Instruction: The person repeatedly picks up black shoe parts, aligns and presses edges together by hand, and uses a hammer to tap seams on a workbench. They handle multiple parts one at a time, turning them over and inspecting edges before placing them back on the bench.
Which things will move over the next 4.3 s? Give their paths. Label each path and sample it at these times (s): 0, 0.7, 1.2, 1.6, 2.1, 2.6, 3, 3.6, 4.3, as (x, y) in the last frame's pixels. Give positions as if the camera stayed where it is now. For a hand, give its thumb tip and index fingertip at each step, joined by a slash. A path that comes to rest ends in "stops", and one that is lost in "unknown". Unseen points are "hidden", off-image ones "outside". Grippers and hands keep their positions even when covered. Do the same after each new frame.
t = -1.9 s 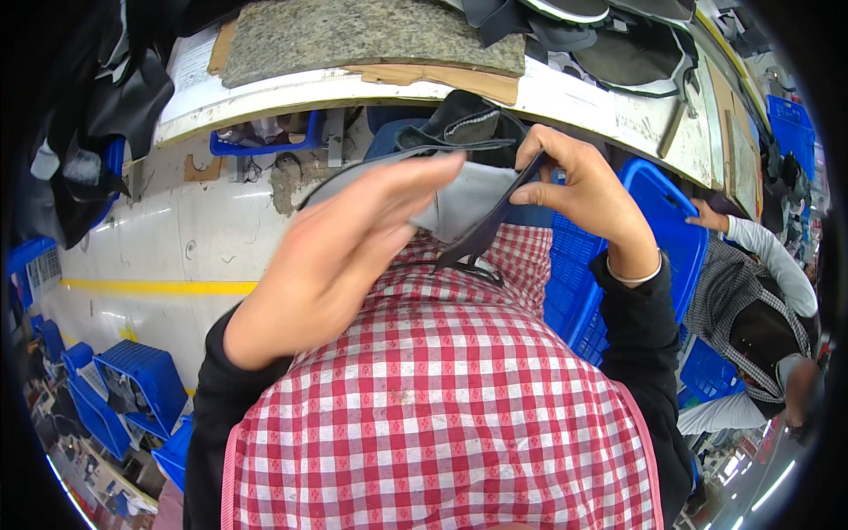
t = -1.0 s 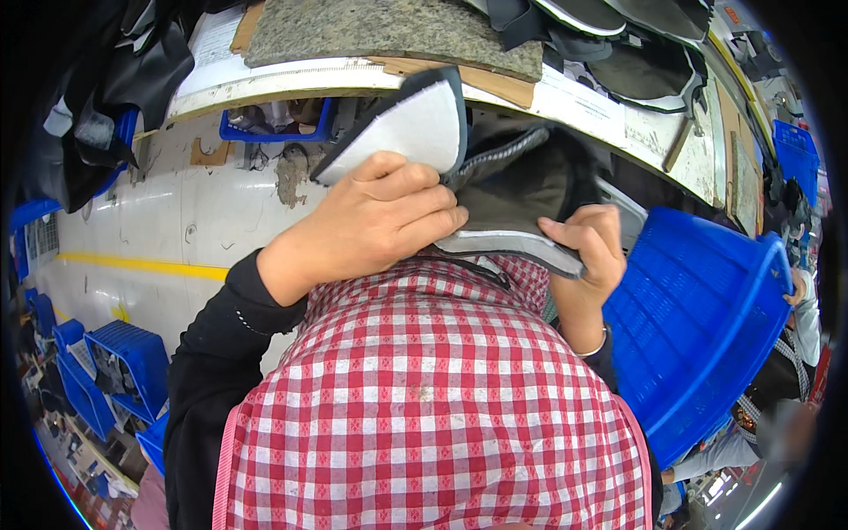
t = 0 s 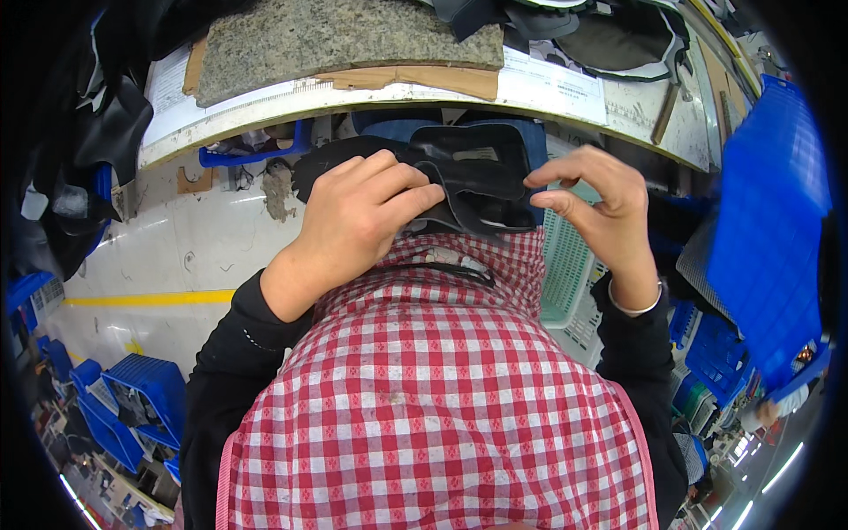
black leather shoe upper: (431, 179) (438, 191) (444, 180) (445, 168) (415, 180) (419, 196) stops
left hand: (411, 209)/(436, 190) (425, 238)/(446, 216) (420, 169)/(405, 167) (411, 173)/(438, 154) (392, 184)/(380, 178) (440, 169)/(427, 181) (412, 177)/(420, 167) (408, 171)/(420, 161) (422, 156)/(423, 162)
right hand: (531, 200)/(537, 180) (512, 226)/(517, 220) (508, 208)/(528, 179) (470, 180)/(472, 168) (456, 191)/(456, 171) (452, 198)/(451, 192) (451, 202)/(450, 182) (451, 188)/(466, 156) (450, 199)/(468, 182)

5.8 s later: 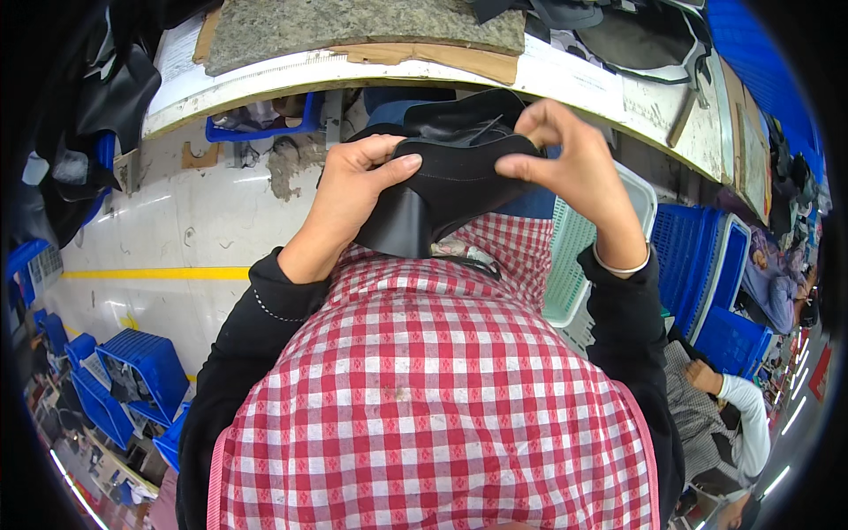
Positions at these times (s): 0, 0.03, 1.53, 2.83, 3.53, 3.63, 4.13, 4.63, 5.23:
black leather shoe upper: (440, 175) (439, 175) (465, 187) (466, 183) (320, 52) hidden hidden hidden hidden
left hand: (425, 162)/(429, 149) (418, 160)/(422, 146) (465, 198)/(487, 159) (459, 186)/(455, 169) (196, 70)/(184, 38) unknown
right hand: (478, 169)/(499, 142) (482, 171)/(500, 142) (512, 182)/(534, 170) (495, 172)/(531, 179) (562, 125)/(573, 109) (549, 100)/(566, 84) outside unknown

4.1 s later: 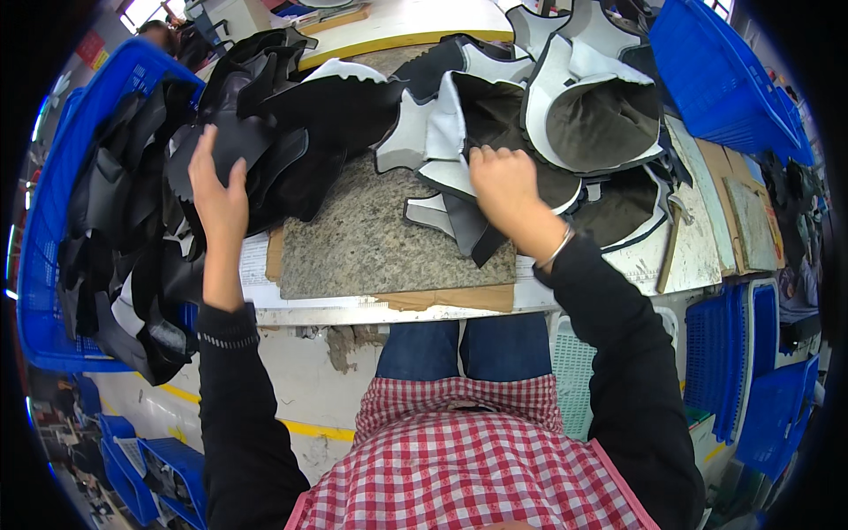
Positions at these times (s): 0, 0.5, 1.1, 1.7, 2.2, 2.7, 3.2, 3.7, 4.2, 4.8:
black leather shoe upper: (470, 132) (563, 95) (513, 187) (519, 182) (515, 235) (478, 289) (466, 310) (435, 272) (419, 287) (412, 308)
black shoe upper with pale lining: (331, 119) (331, 119) (331, 119) (339, 179) (316, 173) stops
left hand: (238, 167)/(216, 132) (396, 190)/(429, 132) (442, 184)/(445, 173) (351, 204)/(384, 180) (447, 250)/(472, 227) (393, 301)/(396, 285) (355, 340)/(377, 329) (372, 318)/(384, 313) (375, 337)/(383, 325) (377, 344)/(378, 341)
right hand: (480, 166)/(478, 145) outside (585, 179)/(601, 156) (614, 127)/(597, 122) (580, 168)/(553, 168) (547, 318)/(491, 363) (580, 270)/(551, 288) (457, 299)/(457, 296) (446, 315)/(438, 307) (456, 370)/(436, 337)

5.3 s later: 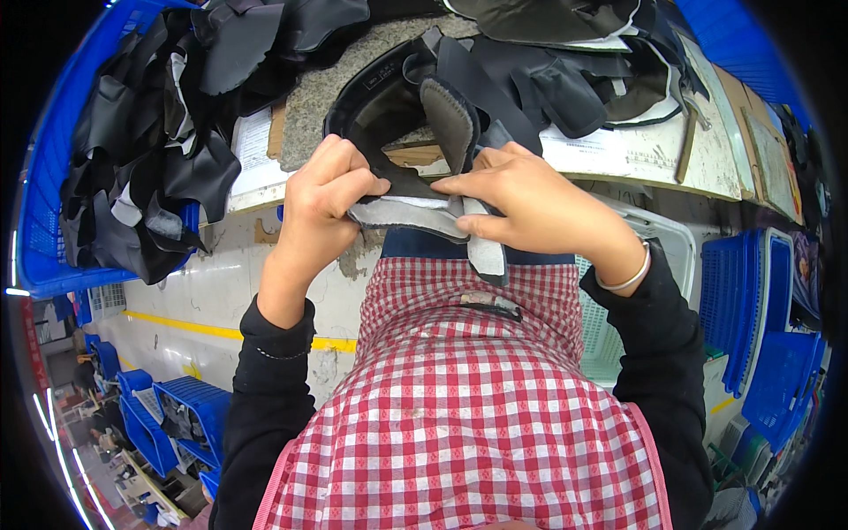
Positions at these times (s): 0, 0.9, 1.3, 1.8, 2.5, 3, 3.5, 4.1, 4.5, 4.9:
black leather shoe upper: (427, 146) (441, 59) (451, 75) (411, 97) (492, 235) (484, 228) (481, 219) (477, 225) (473, 225) (477, 235)
left hand: (362, 199)/(375, 185) (460, 197)/(485, 64) (408, 123)/(441, 121) (393, 133)/(394, 119) (433, 281)/(434, 300) (418, 269)/(424, 251) (472, 253)/(478, 251) (470, 259)/(482, 250) (468, 259)/(479, 251) (478, 263)/(474, 261)
right hand: (459, 235)/(447, 185) (473, 44)/(469, 36) (483, 97)/(479, 91) (457, 104)/(463, 112) (509, 291)/(519, 289) (509, 273)/(515, 271) (492, 263)/(501, 253) (489, 257)/(504, 263) (485, 260)/(501, 265) (490, 262)/(500, 240)

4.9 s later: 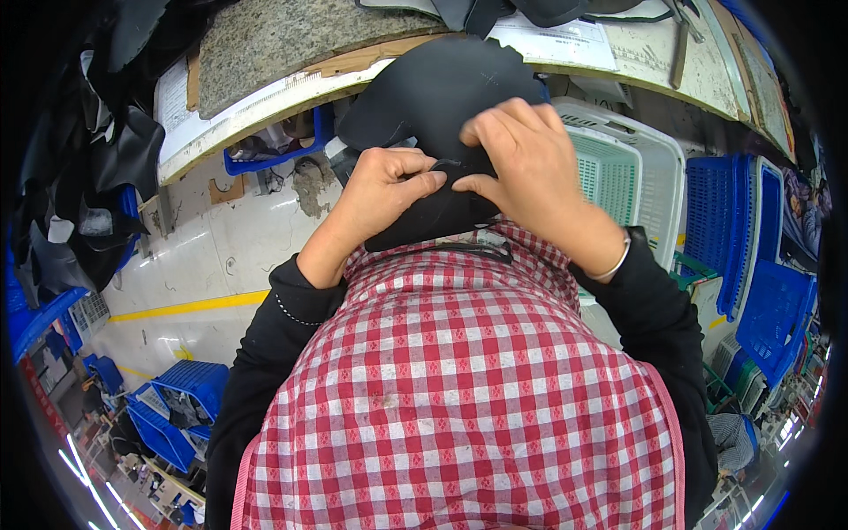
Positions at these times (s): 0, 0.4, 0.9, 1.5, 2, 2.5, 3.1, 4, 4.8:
black leather shoe upper: (437, 143) (434, 182) (478, 181) (478, 169) (478, 164) (473, 164) (490, 178) (243, 218) (389, 146)
left hand: (443, 177)/(438, 175) (391, 173)/(398, 166) (455, 173)/(465, 164) (448, 165)/(475, 162) (445, 174)/(431, 148) (445, 175)/(428, 153) (449, 163)/(440, 141) (183, 45)/(197, 94) (341, 85)/(351, 103)
right hand: (458, 174)/(467, 146) (458, 186)/(492, 182) (495, 212)/(493, 185) (492, 202)/(490, 181) (479, 187)/(488, 153) (475, 181)/(504, 161) (492, 195)/(504, 177) (493, 58)/outside (490, 172)/(455, 142)

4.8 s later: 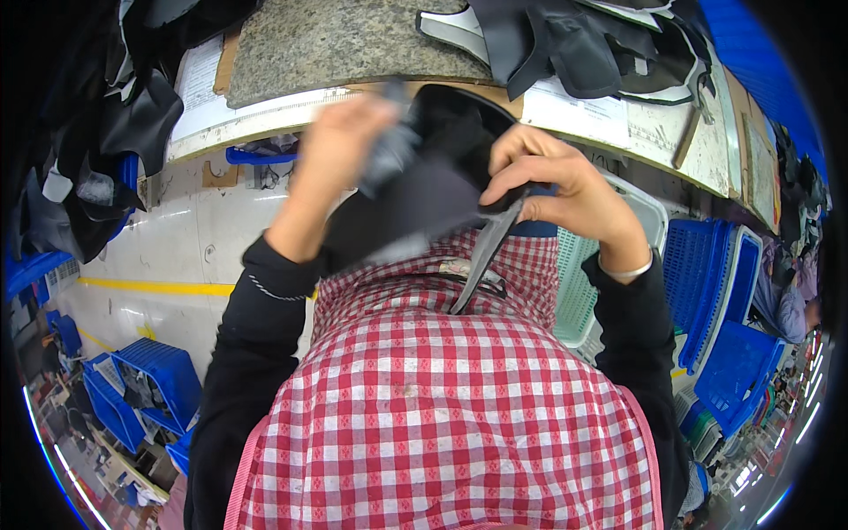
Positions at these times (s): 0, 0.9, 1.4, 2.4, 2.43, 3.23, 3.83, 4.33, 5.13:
black leather shoe upper: (424, 185) (422, 183) (428, 157) (452, 200) (454, 201) (474, 192) (458, 204) (461, 203) (453, 201)
left hand: (386, 111)/(390, 131) (356, 155)/(354, 160) (447, 179)/(476, 161) (425, 259)/(456, 237) (428, 257)/(461, 236) (446, 160)/(475, 129) (424, 230)/(445, 213) (450, 209)/(464, 187) (464, 183)/(460, 186)
right hand: (512, 231)/(491, 202) (508, 204)/(512, 171) (515, 194)/(525, 161) (522, 246)/(533, 221) (523, 248)/(532, 225) (493, 212)/(490, 204) (478, 206)/(468, 183) (491, 213)/(485, 193) (484, 218)/(488, 213)

